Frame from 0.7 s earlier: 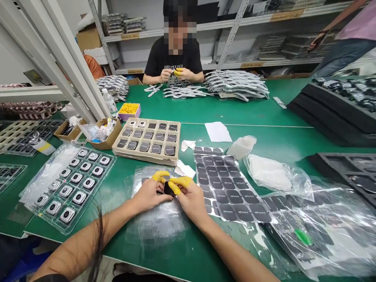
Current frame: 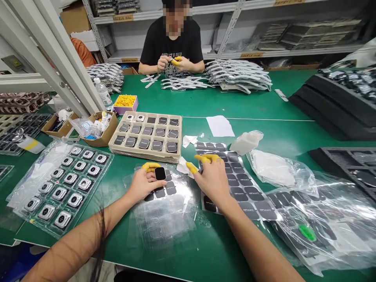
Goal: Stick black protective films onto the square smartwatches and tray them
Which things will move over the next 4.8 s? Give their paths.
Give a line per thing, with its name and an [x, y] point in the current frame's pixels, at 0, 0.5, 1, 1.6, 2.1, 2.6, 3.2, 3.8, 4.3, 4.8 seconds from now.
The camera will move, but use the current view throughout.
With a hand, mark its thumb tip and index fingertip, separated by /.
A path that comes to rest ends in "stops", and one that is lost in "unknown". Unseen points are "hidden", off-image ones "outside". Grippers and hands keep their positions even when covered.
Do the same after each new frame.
square smartwatch: [160, 174] [159, 179] [160, 179] [158, 171] [158, 172] [157, 173] [165, 184] [166, 184] [165, 181] [162, 181]
black protective film: hidden hidden hidden [169, 186] [169, 185] [166, 179] [166, 183] [167, 183] [165, 181] [162, 181]
small white wiping cloth: [185, 167] [164, 180] [166, 179] [185, 166] stops
left hand: [168, 185]/[160, 169] [167, 191]/[166, 174] [167, 191]/[167, 175] [163, 179]/[163, 168] [163, 181]/[163, 170] [163, 182]/[162, 171] [167, 192]/[168, 176] [168, 192]/[168, 176] [167, 191]/[167, 175] [167, 189]/[164, 174]
right hand: [189, 167]/[192, 164] [169, 179]/[163, 179] [168, 176]/[166, 175] [171, 188]/[169, 170] [171, 187]/[169, 168] [176, 189]/[175, 193] [167, 181]/[170, 178] [167, 180]/[170, 178] [171, 188]/[173, 170] [170, 189]/[168, 170]

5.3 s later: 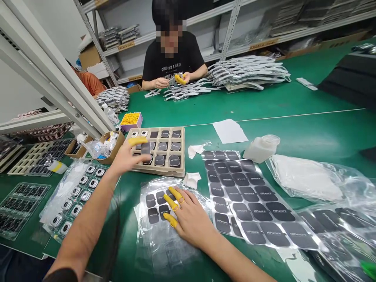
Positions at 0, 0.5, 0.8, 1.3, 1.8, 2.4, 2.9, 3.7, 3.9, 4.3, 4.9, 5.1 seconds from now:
square smartwatch: [146, 148] [144, 134] [155, 135] stops
square smartwatch: [144, 134] [143, 132] [142, 131] [170, 205] [165, 192] [163, 197] [155, 182] [158, 187] [164, 192] [167, 198] stops
black protective film: [146, 148] [144, 134] [155, 135] stops
black protective film: hidden hidden hidden hidden hidden hidden [166, 206] [167, 216] [175, 203] [167, 198] stops
small white wiping cloth: [192, 180] [192, 180] [192, 180] [192, 180] [192, 180] [169, 198] [193, 182] stops
left hand: [151, 158]/[148, 144] [144, 139]/[145, 132] [145, 143]/[145, 140] [177, 217]/[175, 204] [170, 203]/[168, 186] [170, 208]/[169, 189] [161, 191]/[159, 179] [165, 196]/[161, 183] [169, 202]/[165, 186] [171, 207]/[170, 190] stops
right hand: [166, 214]/[164, 197] [166, 215]/[164, 199] [171, 210]/[167, 196] [174, 204]/[170, 201] [188, 182]/[192, 176] [169, 195]/[166, 192] [169, 210]/[166, 194] [170, 219]/[169, 226] [176, 201]/[179, 199] [166, 195]/[172, 192] stops

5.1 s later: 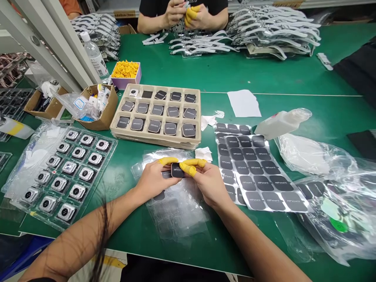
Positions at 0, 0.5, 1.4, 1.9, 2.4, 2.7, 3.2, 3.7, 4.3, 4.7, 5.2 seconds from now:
square smartwatch: [177, 170] [176, 170] [174, 165] [167, 88] [192, 180] [191, 180] [189, 180] [191, 178] [189, 178] [189, 177] [188, 180]
black protective film: [178, 170] [178, 170] [174, 165] [165, 89] [191, 180] [190, 180] [188, 180] [190, 178] [189, 178] [189, 176] [188, 180]
small white wiping cloth: [203, 154] [203, 154] [203, 154] [201, 152] [202, 174] [197, 178] [192, 173] [325, 105] [305, 106] [313, 101] [195, 180]
left hand: [180, 180]/[179, 163] [180, 180]/[179, 163] [180, 178]/[172, 159] [173, 108]/[165, 87] [194, 194]/[190, 171] [192, 191]/[188, 172] [192, 191]/[188, 172] [188, 186]/[189, 172] [187, 185]/[186, 171] [189, 188]/[186, 172] [190, 191]/[187, 173]
right hand: [181, 167]/[183, 164] [180, 167]/[181, 165] [182, 174]/[183, 155] [204, 155]/[204, 151] [206, 173]/[200, 171] [196, 178]/[192, 176] [194, 177]/[190, 175] [327, 108]/[319, 107] [313, 108]/[312, 104] [319, 106]/[316, 102] [194, 179]/[190, 176]

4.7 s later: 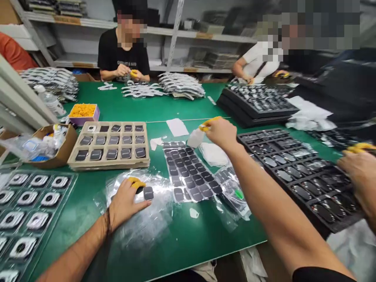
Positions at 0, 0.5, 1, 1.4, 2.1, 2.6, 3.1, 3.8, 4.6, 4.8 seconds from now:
square smartwatch: [148, 193] [148, 197] [150, 197] [144, 196] [102, 129] [105, 131] stops
square smartwatch: [92, 128] [92, 128] [92, 128] [92, 128] [92, 130] [91, 131] [140, 189] [134, 185] stops
black protective film: [148, 193] [148, 197] [150, 197] [131, 170] [102, 129] [105, 131] stops
small white wiping cloth: [203, 128] [156, 195] [157, 194] [146, 200] [157, 175] stops
left hand: [150, 203]/[147, 189] [152, 205]/[147, 190] [152, 206]/[147, 191] [150, 205]/[147, 190] [104, 136]/[100, 127] [91, 134]/[90, 128] [146, 197]/[139, 191] [142, 195]/[136, 180] stops
right hand: [204, 131]/[204, 129] [153, 194]/[150, 193] [154, 193]/[150, 193] [150, 195]/[148, 194] [163, 181]/[162, 183] [193, 160]/[180, 174] [142, 186]/[140, 178] [149, 211]/[143, 199] [143, 215]/[146, 215] [146, 210]/[149, 211]

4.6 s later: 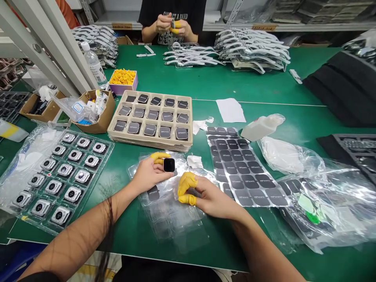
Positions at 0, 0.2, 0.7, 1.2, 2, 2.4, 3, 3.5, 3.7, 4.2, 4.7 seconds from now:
small white wiping cloth: [194, 161] [194, 161] [194, 161] [194, 161] [194, 161] [194, 161] [168, 165] [169, 170] [172, 173] [179, 175] [189, 166]
right hand: [179, 200]/[181, 201] [185, 196]/[188, 199] [176, 193]/[174, 183] [177, 180]/[177, 169] [220, 164]/[214, 159] [207, 166]/[208, 171] [179, 166]/[174, 164] [176, 167]/[173, 165] [175, 168]/[172, 165] [175, 169]/[173, 167] [185, 164]/[184, 162]

